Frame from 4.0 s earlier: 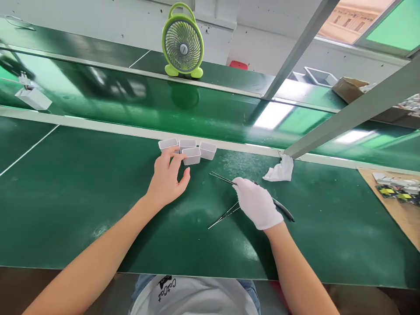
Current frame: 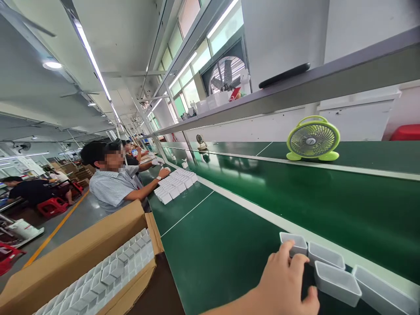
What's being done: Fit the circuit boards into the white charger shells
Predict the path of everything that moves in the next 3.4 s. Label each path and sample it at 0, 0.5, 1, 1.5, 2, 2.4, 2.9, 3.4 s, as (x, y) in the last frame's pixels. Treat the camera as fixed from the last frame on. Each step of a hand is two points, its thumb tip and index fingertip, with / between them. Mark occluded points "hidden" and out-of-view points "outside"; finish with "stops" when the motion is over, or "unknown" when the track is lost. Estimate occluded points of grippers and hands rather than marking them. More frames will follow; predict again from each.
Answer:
white charger shell: (293, 242) (293, 242) (293, 242) (293, 242) (293, 242) (293, 242) (289, 235) (296, 251)
left hand: (319, 304)/(310, 262) (315, 304)/(308, 264) (305, 273)/(307, 258) (300, 271)/(304, 257) (300, 273)/(304, 261) (300, 272)/(304, 261) (303, 264)/(299, 251) (306, 262)/(289, 252)

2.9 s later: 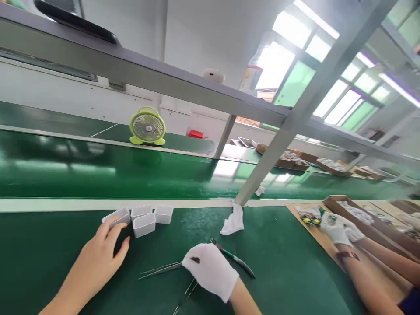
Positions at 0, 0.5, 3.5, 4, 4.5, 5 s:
white charger shell: (117, 218) (118, 229) hidden hidden (171, 262) (147, 252)
circuit board with white plug: (260, 191) hidden (219, 209) (231, 215) (254, 226) (170, 255)
metal tweezers: (163, 269) (223, 237) hidden hidden (217, 197) (185, 241)
left hand: (128, 235)/(128, 226) (127, 232)/(115, 234) unknown
right hand: (189, 259)/(193, 274) (204, 229)/(203, 238) (194, 207)/(202, 212) (191, 200)/(192, 201) (204, 204)/(205, 200) (178, 249)/(183, 232)

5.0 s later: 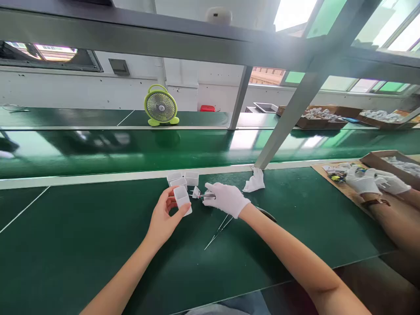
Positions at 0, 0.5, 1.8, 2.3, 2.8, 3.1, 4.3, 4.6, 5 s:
white charger shell: (182, 199) (181, 196) (195, 240) (194, 240) (197, 243) (205, 251) (195, 234) stops
circuit board with white plug: (199, 194) (198, 194) (219, 235) (222, 228) (224, 222) (216, 226) hidden hidden (212, 234)
metal tweezers: (209, 196) (202, 195) (239, 229) (240, 225) (241, 222) (232, 224) hidden hidden (237, 236)
left hand: (188, 202)/(179, 188) (188, 205)/(176, 186) (191, 209)/(201, 228) (187, 207)/(198, 229) (197, 214)/(206, 214) (206, 243)/(207, 207) (182, 206)/(197, 220) stops
right hand: (205, 202)/(207, 190) (200, 202)/(207, 197) (220, 256)/(216, 216) unknown

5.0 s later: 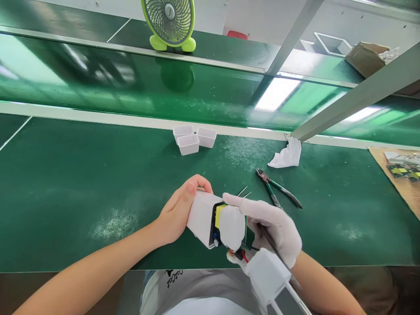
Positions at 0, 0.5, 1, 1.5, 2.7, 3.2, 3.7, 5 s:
white charger shell: (203, 218) (203, 219) (204, 216) (204, 214) (217, 184) (219, 184) (207, 186) (216, 185)
circuit board with white plug: (232, 229) (232, 227) (231, 224) (230, 222) (208, 180) (207, 184) (209, 185) (229, 167)
metal tweezers: (272, 243) (271, 241) (267, 234) (266, 233) (243, 173) (245, 179) stops
left hand: (191, 181)/(208, 198) (192, 180)/(209, 198) (193, 179)/(207, 198) (192, 178)/(207, 197) (202, 192)/(215, 166) (207, 205)/(214, 171) (224, 198)/(212, 174) (210, 205)/(207, 171)
right hand: (225, 254)/(242, 204) (226, 254)/(229, 200) (225, 249)/(227, 196) (223, 249)/(229, 193) (231, 175)/(235, 161) (217, 189)/(215, 175) (219, 189)/(208, 184) (224, 187)/(228, 179)

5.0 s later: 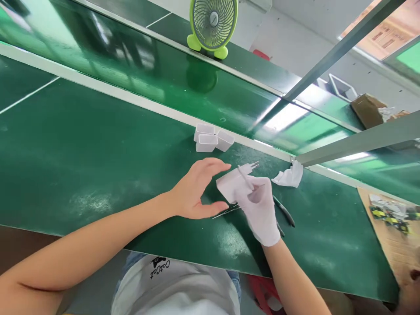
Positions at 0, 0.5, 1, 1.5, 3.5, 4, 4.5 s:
white charger shell: (229, 186) (237, 205) (234, 200) (238, 204) (239, 208) (234, 205) (233, 205)
circuit board with white plug: (245, 172) (238, 183) (231, 198) (222, 209) (218, 216) (219, 213) (216, 211)
left hand: (227, 202)/(233, 170) (231, 218)/(243, 183) (232, 232)/(235, 174) (224, 224)/(234, 192) (217, 234)/(233, 196) (222, 226)/(232, 197) (218, 224)/(223, 198)
right hand: (237, 190)/(242, 183) (245, 197)/(229, 185) (237, 208)/(245, 199) (234, 212)/(250, 201) (225, 218)/(231, 192) (227, 213)/(235, 190) (232, 212)/(230, 199)

